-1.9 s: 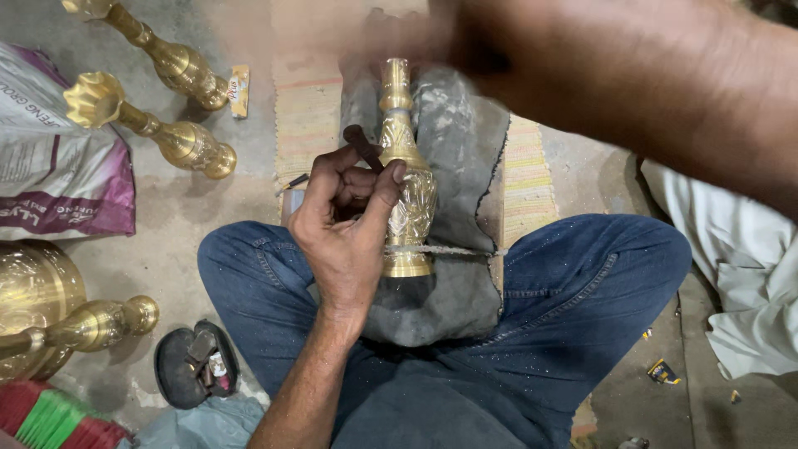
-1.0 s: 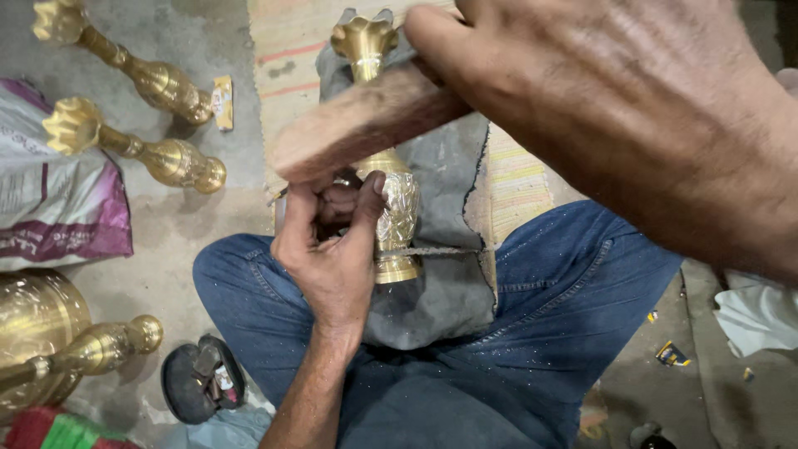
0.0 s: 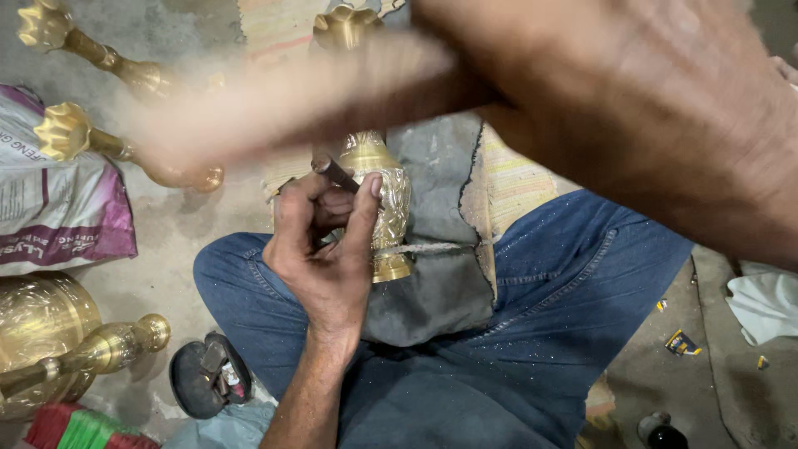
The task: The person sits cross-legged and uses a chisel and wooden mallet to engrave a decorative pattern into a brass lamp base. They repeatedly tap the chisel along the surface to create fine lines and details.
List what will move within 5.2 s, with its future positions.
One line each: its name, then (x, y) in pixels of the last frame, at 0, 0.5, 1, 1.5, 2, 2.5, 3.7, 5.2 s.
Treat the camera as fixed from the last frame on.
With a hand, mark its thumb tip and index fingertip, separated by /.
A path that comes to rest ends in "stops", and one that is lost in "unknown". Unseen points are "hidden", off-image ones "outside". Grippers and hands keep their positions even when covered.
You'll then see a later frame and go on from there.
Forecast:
wooden mallet stick: (362, 85) (379, 75) (444, 110) (455, 126) (476, 109) (406, 109) (476, 50) (654, 78)
dark metal chisel: (344, 178) (349, 186) (348, 185) (346, 184) (345, 184) (312, 166) (424, 114) (449, 145)
engraved brass lamp base: (370, 162) (370, 162) (370, 162) (370, 162) (370, 162) (382, 163) (347, 165) (347, 165)
left hand: (372, 187)/(339, 180) (376, 192)/(342, 182) (385, 191)/(354, 179) (389, 199)/(364, 186) (361, 184)/(338, 188) (327, 164)/(313, 150) (418, 143)/(424, 109) (440, 171)/(462, 149)
right hand: (493, 91)/(483, 38) (482, 53)/(476, 30) (496, 75)/(498, 37) (538, 76)/(536, 58) (524, 112)/(543, 72) (412, 195)/(412, 102) (476, 108)/(497, 57) (549, 138)/(567, 130)

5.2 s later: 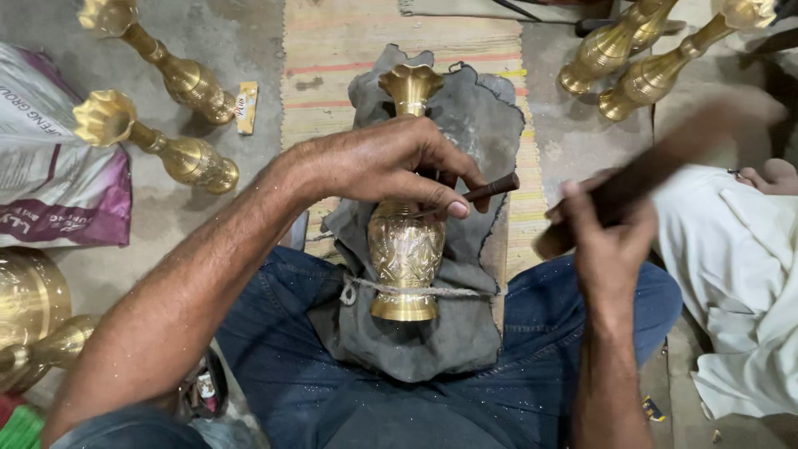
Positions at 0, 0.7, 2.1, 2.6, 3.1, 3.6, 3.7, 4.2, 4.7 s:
wooden mallet stick: (655, 168) (602, 156) (481, 90) (394, 77) (382, 100) (381, 77) (337, 19) (396, 77) (405, 77)
dark metal chisel: (474, 195) (463, 183) (362, 161) (370, 182) (372, 185) (369, 178) (371, 178) (375, 170) (382, 164)
left hand: (464, 218)/(483, 200) (453, 205)/(472, 185) (383, 170)/(376, 154) (388, 183)/(366, 183) (391, 181)/(366, 182) (389, 177)/(365, 171) (390, 176)/(367, 173) (396, 174)/(376, 171) (402, 174)/(383, 164)
right hand: (556, 201)/(572, 197) (550, 203)/(567, 195) (495, 131)/(505, 96) (452, 63)/(460, 39) (418, 55)/(433, 24) (434, 40)/(465, 18) (437, 50)/(467, 29) (465, 55)/(480, 41) (465, 61)/(469, 50)

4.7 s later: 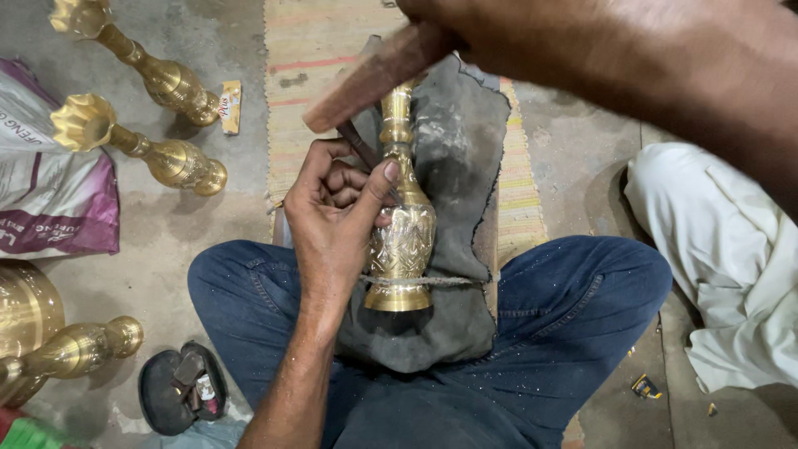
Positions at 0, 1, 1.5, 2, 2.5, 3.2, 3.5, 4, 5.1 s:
wooden mallet stick: (389, 69) (420, 22) (406, 76) (407, 75) (418, 58) (435, 41) (488, 48) (449, 96) (421, 142)
dark metal chisel: (369, 157) (366, 160) (370, 159) (372, 156) (382, 155) (391, 159) (391, 159) (401, 164) hidden
left hand: (390, 166)/(370, 157) (390, 172)/(367, 156) (394, 174)/(369, 167) (397, 173)/(373, 162) (405, 177)/(384, 162) (411, 180)/(391, 163) (411, 181)/(388, 165) (417, 184)/(395, 163) outside
right hand: (448, 49)/(452, 38) (452, 63)/(480, 51) (459, 48)/(472, 44) (473, 56)/(479, 45) (479, 66)/(484, 51) (494, 86)/(499, 62) (504, 90)/(523, 68) (519, 86)/(525, 65) (410, 216)/(430, 141)

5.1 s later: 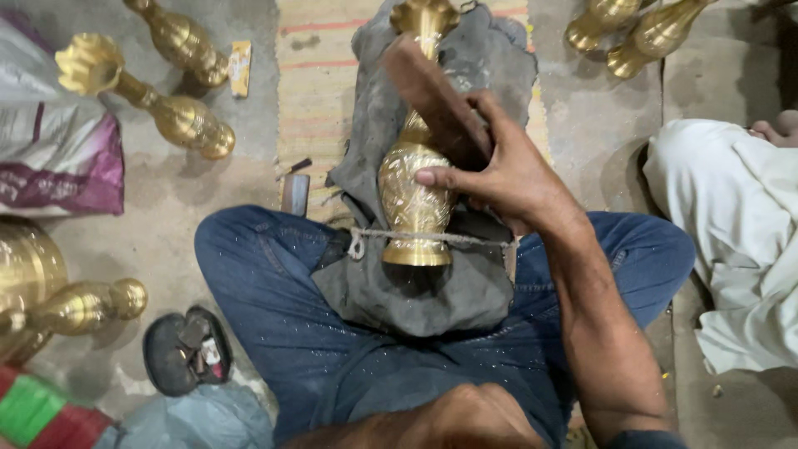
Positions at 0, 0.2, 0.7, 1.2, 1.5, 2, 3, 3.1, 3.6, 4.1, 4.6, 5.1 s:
wooden mallet stick: (439, 106) (454, 103) (445, 102) (443, 102) (440, 106) (433, 115) (444, 105) (415, 67) (429, 37) (452, 124) (474, 135) (472, 149)
dark metal chisel: hidden hidden hidden (335, 206) (365, 183) (385, 175) (391, 180) (387, 177) (387, 177) (395, 186) (401, 194) (402, 196)
left hand: outside outside (486, 439)/(502, 428) (340, 216)/(333, 195) (362, 190)/(365, 159) (405, 190)/(381, 157) (406, 194)/(383, 157) (405, 193)/(379, 154) (407, 194)/(386, 163) (411, 198)/(391, 174) (412, 206)/(391, 172) (416, 210)/(402, 184)
right hand: (425, 182)/(447, 108) (439, 178)/(453, 110) (438, 153)/(453, 112) (429, 182)/(448, 98) (436, 170)/(454, 107) (499, 124)/(490, 68) (516, 68)/(516, 35) (502, 83)/(494, 26) (539, 86)/(547, 60) (528, 82)/(539, 50) (548, 100)/(553, 71) (540, 115)/(563, 102)

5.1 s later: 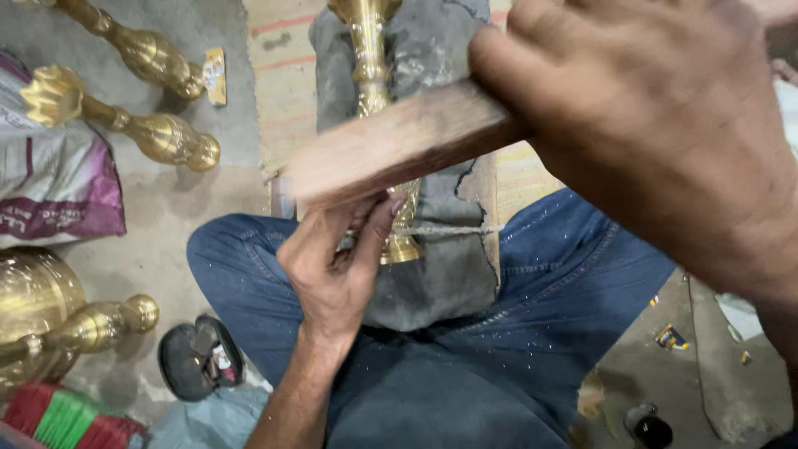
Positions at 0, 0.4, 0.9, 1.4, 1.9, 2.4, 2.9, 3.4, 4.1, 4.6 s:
wooden mallet stick: (430, 135) (444, 129) (476, 150) (413, 100) (392, 103) (462, 80) (521, 99) (516, 119) (516, 118) (538, 120)
dark metal chisel: (378, 190) (380, 191) (331, 193) (277, 195) (307, 164) (422, 155) (441, 164) (443, 161) (442, 160) (443, 168)
engraved brass lamp base: (374, 106) (374, 106) (374, 106) (376, 145) (371, 144) (367, 129) stops
left hand: (394, 202)/(374, 178) (391, 206)/(372, 189) (399, 216)/(380, 196) (304, 191)/(269, 166) (318, 160)/(300, 137) (420, 185)/(420, 141) (431, 194)/(436, 153) (435, 190)/(437, 152) (432, 190)/(437, 154) (431, 199)/(439, 152)
right hand: (498, 90)/(516, 73) (526, 98)/(537, 70) (523, 129)/(545, 97) (413, 180)/(417, 100) (384, 173)/(402, 101) (469, 131)/(486, 90) (519, 118)/(554, 88) (540, 125)/(566, 117) (537, 123)/(564, 115) (530, 125)/(558, 126)

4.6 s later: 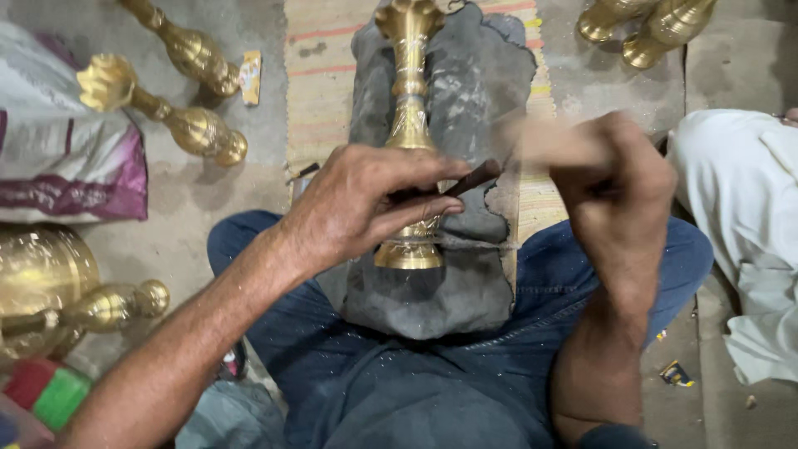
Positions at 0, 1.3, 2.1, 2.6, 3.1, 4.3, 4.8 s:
wooden mallet stick: (561, 146) (689, 151) (524, 190) (426, 110) (443, 126) (590, 123) (626, 134)
dark metal chisel: (466, 183) (457, 203) (379, 199) (334, 196) (339, 146) (474, 126) (485, 147)
engraved brass lamp base: (410, 137) (410, 137) (410, 137) (402, 155) (408, 153) (411, 170) (411, 170)
left hand: (452, 213)/(464, 168) (438, 228)/(458, 188) (432, 238)/(436, 227) (350, 193)/(334, 175) (354, 148)/(342, 127) (469, 146)/(486, 128) (474, 168)/(490, 146)
right hand: (553, 150)/(581, 153) (565, 158)/(596, 165) (557, 175)/(579, 164) (417, 190)/(447, 103) (428, 194)/(447, 112) (549, 159)/(577, 138) (563, 161)/(580, 154)

